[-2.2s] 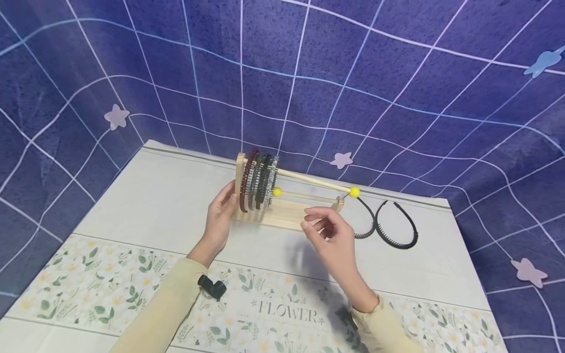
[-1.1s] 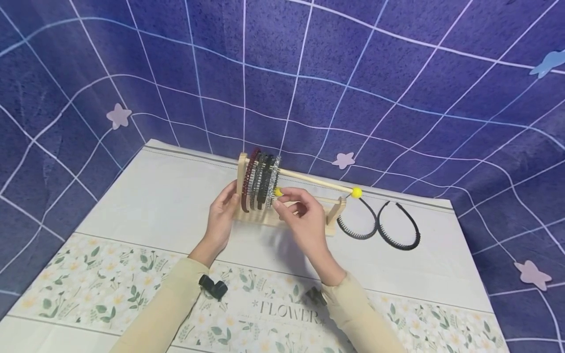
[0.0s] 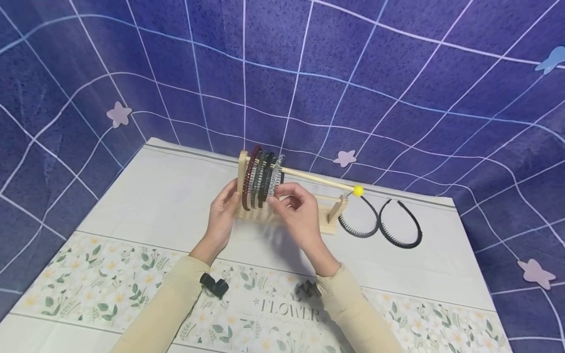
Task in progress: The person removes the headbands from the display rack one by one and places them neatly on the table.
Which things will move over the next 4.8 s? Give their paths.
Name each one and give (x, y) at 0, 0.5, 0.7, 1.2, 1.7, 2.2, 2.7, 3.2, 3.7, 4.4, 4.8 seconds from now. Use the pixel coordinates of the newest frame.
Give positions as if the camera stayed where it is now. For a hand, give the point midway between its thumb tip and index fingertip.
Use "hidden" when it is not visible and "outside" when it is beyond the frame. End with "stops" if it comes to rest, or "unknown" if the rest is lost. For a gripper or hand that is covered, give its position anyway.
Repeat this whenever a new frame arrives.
silver rhinestone headband: (277, 176) (282, 176) (284, 175) (292, 175) (301, 174) (306, 174) (316, 174) (330, 173) (343, 174) (358, 172) (368, 173)
right hand: (266, 195) (272, 194) (275, 193) (285, 191) (293, 188) (300, 188) (310, 188) (324, 184) (336, 184) (352, 183) (363, 185)

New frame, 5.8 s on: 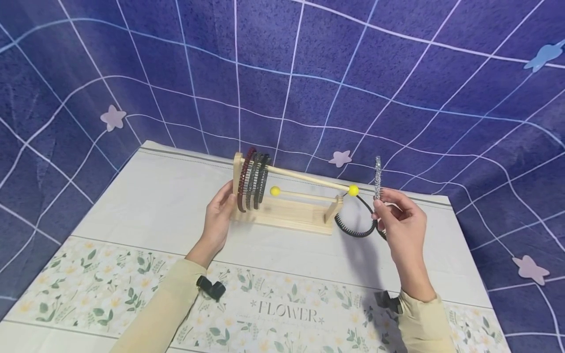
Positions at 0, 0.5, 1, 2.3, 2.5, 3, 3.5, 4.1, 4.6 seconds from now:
silver rhinestone headband: (378, 186) (386, 193) (387, 202) (398, 221) (410, 223) (433, 226) (444, 231) (444, 234) (444, 236)
right hand: (371, 197) (384, 205) (390, 214) (407, 241) (416, 244) (436, 248) (450, 251) stops

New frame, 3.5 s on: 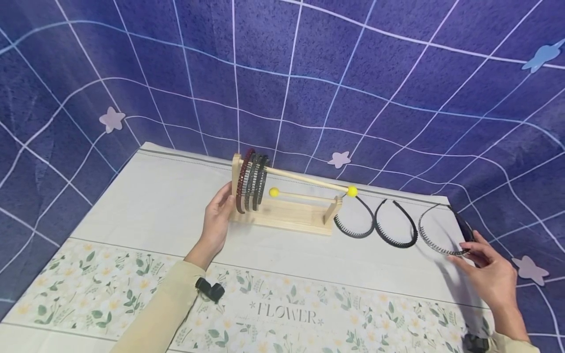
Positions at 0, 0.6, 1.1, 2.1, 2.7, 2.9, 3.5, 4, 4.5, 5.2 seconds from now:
right hand: (450, 251) (452, 254) (451, 254) (445, 257) (448, 249) (448, 244) (446, 239) (424, 231) (399, 227) (362, 222)

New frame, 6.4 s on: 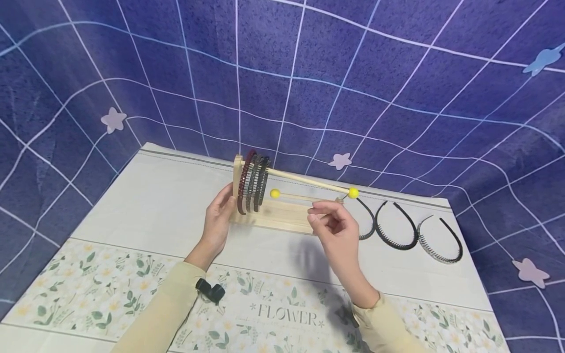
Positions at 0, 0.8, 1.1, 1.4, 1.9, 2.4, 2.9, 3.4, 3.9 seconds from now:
black toothed headband: (261, 183) (261, 183) (261, 183) (261, 183) (261, 181) (261, 180) (263, 180) (264, 178) (273, 170)
right hand: (306, 211) (274, 208) (265, 205) (258, 198) (252, 192) (250, 195) (251, 198) (255, 196) (262, 187)

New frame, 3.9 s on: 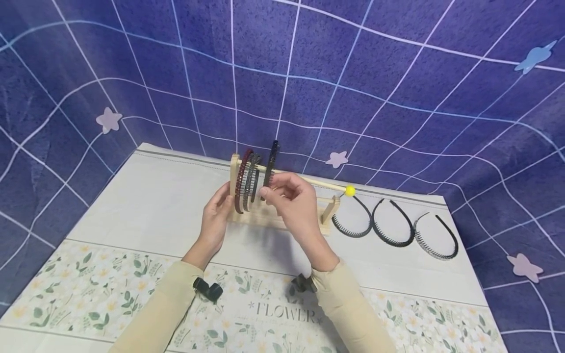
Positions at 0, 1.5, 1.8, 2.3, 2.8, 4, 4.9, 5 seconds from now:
black toothed headband: (270, 169) (310, 165) (318, 165) (332, 167) (346, 166) (372, 181) (377, 204) (379, 206)
right hand: (259, 186) (302, 178) (311, 178) (328, 178) (344, 178) (366, 195) (378, 220) (380, 222)

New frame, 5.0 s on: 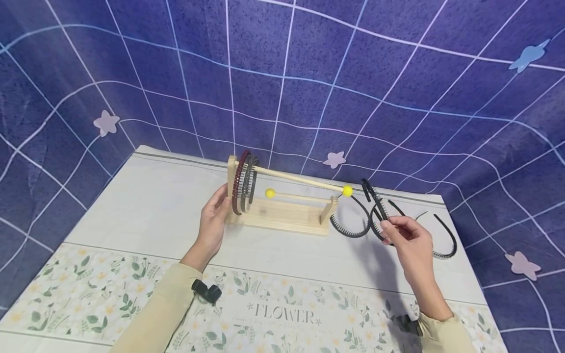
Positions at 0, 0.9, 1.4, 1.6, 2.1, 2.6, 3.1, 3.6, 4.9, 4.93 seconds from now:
black toothed headband: (376, 206) (371, 228) (364, 246) (358, 255) (352, 267) (350, 271) stops
right hand: (378, 222) (378, 253) (374, 270) (370, 277) (365, 288) (362, 291) (360, 292) (359, 289) (336, 246) (335, 245)

